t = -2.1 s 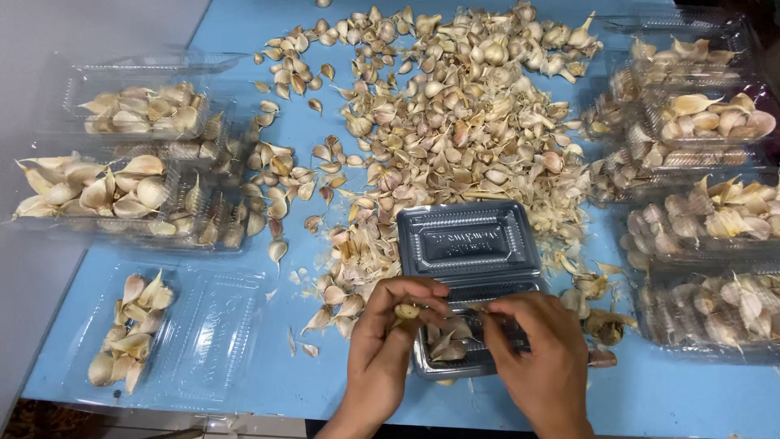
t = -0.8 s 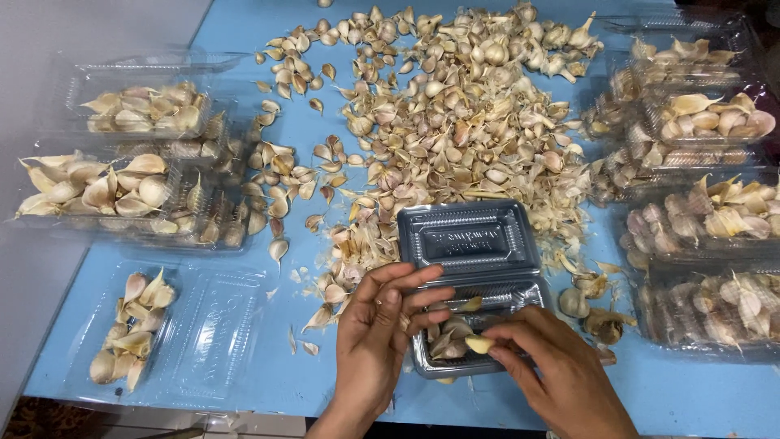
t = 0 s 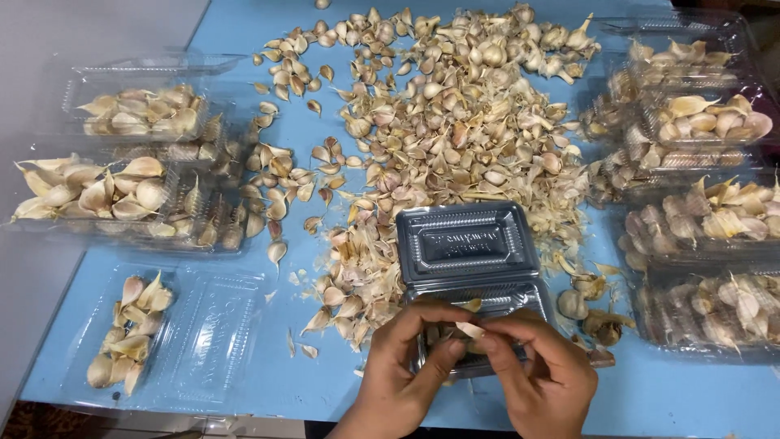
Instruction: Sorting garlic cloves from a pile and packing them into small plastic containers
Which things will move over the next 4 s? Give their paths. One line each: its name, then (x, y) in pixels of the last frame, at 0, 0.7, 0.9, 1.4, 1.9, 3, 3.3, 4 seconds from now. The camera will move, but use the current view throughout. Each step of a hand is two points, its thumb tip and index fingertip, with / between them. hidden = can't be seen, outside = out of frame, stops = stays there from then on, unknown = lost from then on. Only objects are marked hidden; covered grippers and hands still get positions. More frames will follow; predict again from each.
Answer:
slender pale garlic clove: (469, 329) (492, 332) (493, 326) (489, 321) stops
handful of garlic cloves: hidden hidden hidden hidden hidden (369, 99) (369, 100) (406, 59)
left hand: (461, 340)/(464, 316) (472, 349)/(472, 338) (463, 345)/(465, 342) (455, 348)/(456, 342) (437, 340)/(447, 339) (347, 275)/(358, 284) (402, 276)/(416, 291) (382, 313)/(391, 293)
right hand: (485, 332)/(483, 325) (506, 335)/(500, 320) (508, 331)/(502, 322) (484, 325)/(476, 309) (436, 122)/(425, 103) (370, 116)/(367, 93) (374, 114)/(371, 101) (388, 74)/(388, 64)

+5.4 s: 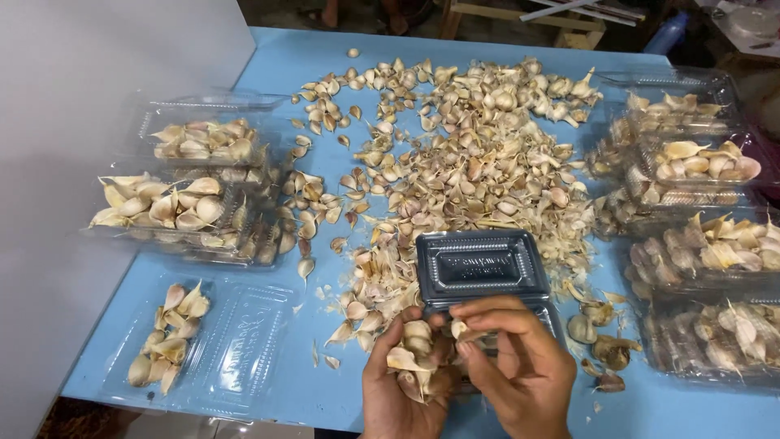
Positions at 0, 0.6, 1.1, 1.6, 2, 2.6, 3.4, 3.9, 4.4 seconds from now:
handful of garlic cloves: (416, 357) (387, 364) (392, 356) (394, 354) (396, 354) (402, 352) (408, 349) (400, 353) (396, 356)
small pale garlic clove: (459, 328) (550, 352) (547, 344) (513, 332) (505, 333) (496, 346) hidden hidden hidden
plump pinkish garlic clove: hidden (387, 366) (393, 361) (395, 357) (399, 357) (403, 366) (437, 352) (489, 338) (522, 328)
left hand: (400, 320)/(417, 313) (365, 321)/(383, 334) (377, 318)/(392, 326) (379, 315)/(393, 322) (383, 318)/(398, 322) (394, 318)/(407, 316) (395, 319)/(404, 318) (390, 328)/(390, 331) (386, 325)/(391, 323)
right hand: (467, 342)/(471, 327) (553, 368)/(561, 341) (556, 359)/(555, 339) (521, 342)/(511, 323) (519, 341)/(509, 329) (510, 352)/(501, 342) (452, 357)/(454, 345) (516, 338)/(509, 342) (546, 344)/(548, 334)

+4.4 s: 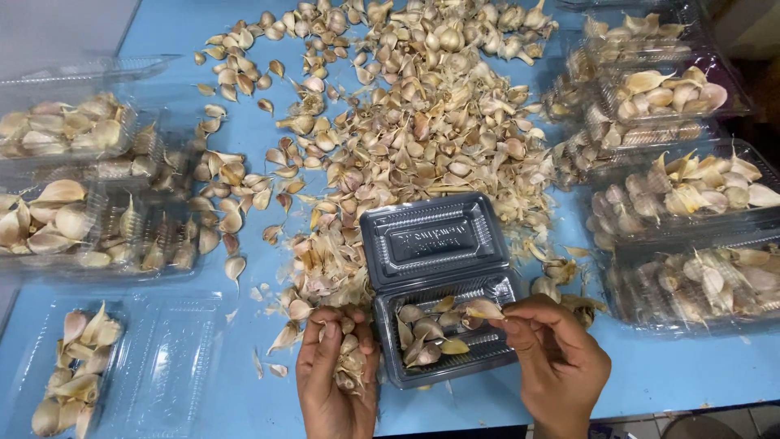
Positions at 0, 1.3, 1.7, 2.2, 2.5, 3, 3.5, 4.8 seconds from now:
dark plastic clamshell container: (442, 283) (447, 276) (454, 272) stops
handful of garlic cloves: (349, 359) (389, 373) (382, 362) (382, 370) (372, 367) (390, 382) (388, 381) (366, 368)
plump pinkish garlic clove: (483, 310) (463, 298) (474, 295) stops
beige garlic clove: hidden hidden hidden hidden (445, 353) (447, 354) (449, 358) (452, 309)
left hand: (333, 326)/(340, 321) (418, 358)/(414, 358) (402, 346)/(395, 335) (421, 364)/(407, 358) (410, 350)/(404, 358) (437, 366)/(434, 343) (432, 362)/(428, 352) (381, 350)/(383, 360)
right hand: (510, 321)/(512, 310) (482, 309)/(478, 302) (487, 307)/(482, 299) (427, 379)/(434, 359) (460, 361)/(464, 342) (466, 360)/(462, 353) (451, 363)/(453, 338) (456, 339)/(453, 316)

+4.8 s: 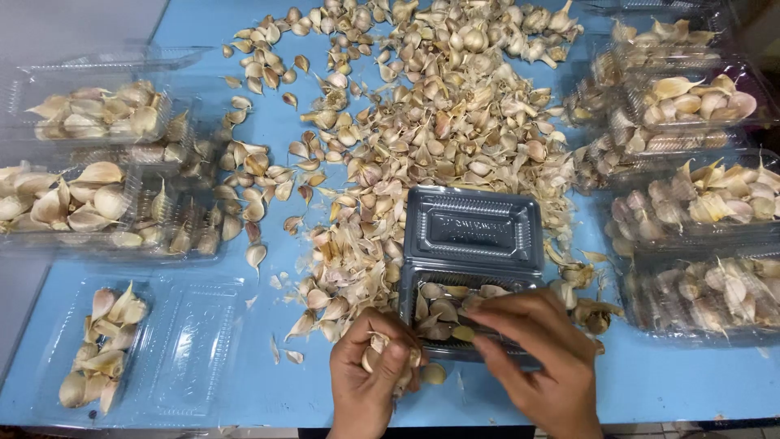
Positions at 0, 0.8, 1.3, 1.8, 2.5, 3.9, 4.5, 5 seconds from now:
handful of garlic cloves: (385, 357) (391, 363) (392, 378) (406, 379) (419, 398) (346, 351) (349, 353) (380, 359)
yellowish blemished garlic clove: hidden (445, 363) (449, 361) (435, 369) (448, 370) (533, 360) (625, 363) (635, 380)
left hand: (402, 340)/(402, 352) (430, 348)/(431, 344) (433, 354)/(431, 358) (426, 339)/(424, 352) (433, 338)/(433, 373) (382, 320)/(388, 311) (347, 334)/(365, 326) (404, 338)/(412, 326)
right hand: (475, 334)/(473, 312) (444, 362)/(443, 340) (448, 360)/(452, 332) (443, 373)/(447, 364) (445, 379)/(459, 375) (535, 361)/(525, 347) (633, 369)/(630, 365) (572, 383)/(571, 364)

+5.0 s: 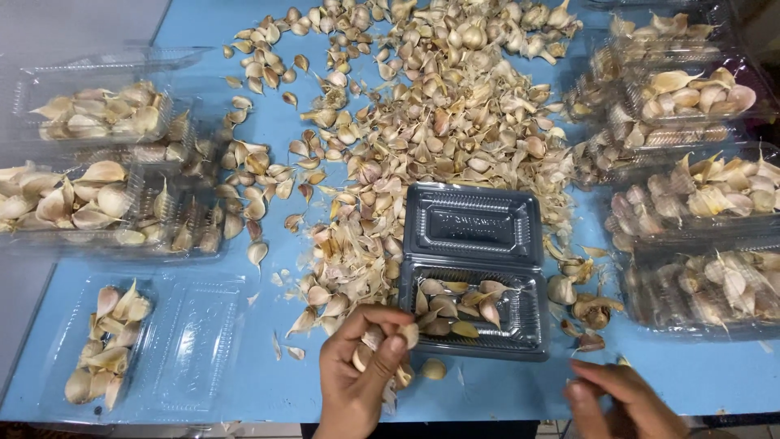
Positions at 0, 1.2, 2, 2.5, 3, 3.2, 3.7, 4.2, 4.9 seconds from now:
handful of garlic cloves: (378, 355) (368, 358) (376, 357) (394, 360) (398, 376) (399, 380) (359, 350) (356, 346) (388, 360)
small cream garlic clove: (408, 334) (496, 312) hidden hidden hidden hidden hidden hidden hidden
long-tipped white garlic clove: hidden hidden hidden hidden (454, 356) (460, 359) (526, 318) (551, 299) (496, 335)
left hand: (401, 334)/(409, 322) (359, 307)/(375, 323) (371, 321)/(381, 309) (414, 352)/(420, 329) (439, 362)/(442, 348) (441, 361)/(440, 365) (369, 323)/(378, 311) (352, 311)/(368, 284) (384, 332)/(402, 305)
right hand: (570, 379)/(569, 360) (507, 318)/(514, 303) (454, 349)/(460, 316) (418, 369)/(416, 352) (456, 363)/(457, 338) (467, 366)/(466, 336) (533, 328)/(541, 305) (554, 310)/(571, 297) (507, 341)/(507, 309)

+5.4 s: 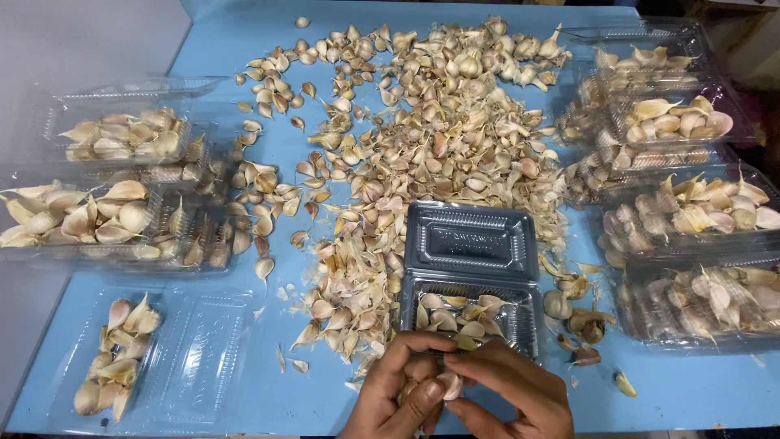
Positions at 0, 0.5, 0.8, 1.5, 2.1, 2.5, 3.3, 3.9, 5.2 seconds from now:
handful of garlic cloves: (412, 390) (384, 392) (368, 378) (343, 349) (356, 343) (373, 347) (356, 338) hidden hidden
curved pinkish garlic clove: (450, 385) (495, 350) (501, 339) (514, 321) (506, 318) (500, 320) stops
round pinkish garlic clove: hidden hidden hidden (334, 361) (346, 362) (362, 366) (432, 346) (519, 340) (515, 341)
left hand: (442, 378)/(454, 347) (388, 338)/(406, 335) (366, 323)/(379, 325) (326, 320)/(330, 308) (349, 330)/(342, 305) (355, 326)/(362, 306) (306, 313)/(339, 303) (383, 299)/(389, 288) (414, 309)/(400, 273)
right hand: (445, 398)/(450, 355) (499, 362)/(501, 340) (501, 358)/(523, 324) (520, 333)/(519, 314) (516, 329)/(518, 313) (392, 377)/(383, 354) (450, 355)/(449, 335) (528, 348)/(516, 328) (512, 304)/(535, 265)

